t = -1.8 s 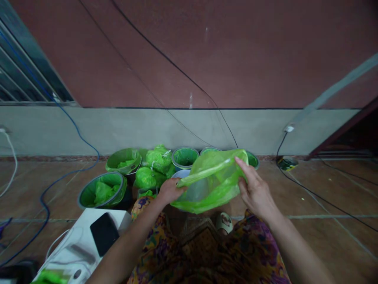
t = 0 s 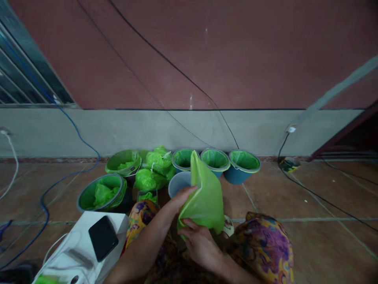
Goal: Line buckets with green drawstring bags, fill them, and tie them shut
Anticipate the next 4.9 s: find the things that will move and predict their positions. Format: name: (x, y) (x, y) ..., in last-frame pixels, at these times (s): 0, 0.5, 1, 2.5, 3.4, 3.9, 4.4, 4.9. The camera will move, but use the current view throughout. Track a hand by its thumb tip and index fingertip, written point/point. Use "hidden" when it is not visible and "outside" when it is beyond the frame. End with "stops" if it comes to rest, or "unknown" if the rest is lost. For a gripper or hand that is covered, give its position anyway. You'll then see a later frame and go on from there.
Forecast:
green drawstring bag: (204, 197) (217, 205) (218, 201) (169, 203) (196, 182) (196, 180) (192, 192) (194, 202)
left hand: (196, 188)/(200, 195) (196, 199)/(198, 202) (197, 206)/(197, 206) (118, 204)/(107, 189) (147, 184)/(149, 167) (143, 180)/(143, 179) (144, 173)/(141, 171) (150, 198)/(152, 192)
right hand: (191, 241)/(178, 238) (181, 241)/(175, 242) (176, 246)/(171, 240) (207, 173)/(210, 160) unknown

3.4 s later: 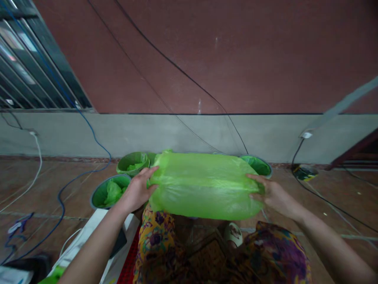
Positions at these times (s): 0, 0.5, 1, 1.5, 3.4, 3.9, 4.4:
green drawstring bag: (206, 186) (206, 184) (201, 197) (203, 206) hidden (196, 194) (194, 195)
left hand: (158, 186)/(160, 169) (154, 182)/(154, 181) (155, 175)/(152, 173) (160, 200)/(162, 194) unknown

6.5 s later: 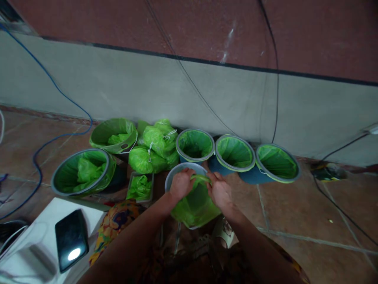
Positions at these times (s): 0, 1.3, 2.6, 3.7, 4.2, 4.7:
green drawstring bag: (196, 202) (199, 204) (202, 198) (204, 191) (205, 192) (200, 192)
left hand: (194, 179)/(195, 176) (195, 180)/(197, 182) (186, 172)/(187, 172) (182, 169)/(179, 173) (188, 173)/(188, 174) (182, 175)/(180, 178)

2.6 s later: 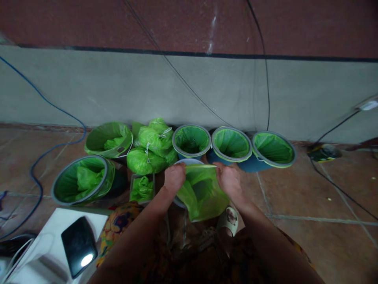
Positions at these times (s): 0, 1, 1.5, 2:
left hand: (184, 169)/(185, 168) (179, 166)/(177, 170) (185, 169)/(186, 170) (180, 171)/(178, 175)

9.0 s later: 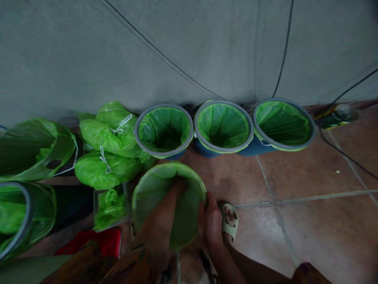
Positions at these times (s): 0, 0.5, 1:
green drawstring bag: (169, 204) (170, 204) (197, 259)
pale lavender bucket: (169, 207) (170, 206) (197, 262)
right hand: (204, 202)/(204, 193) (204, 203)/(203, 197) (252, 279)/(242, 260)

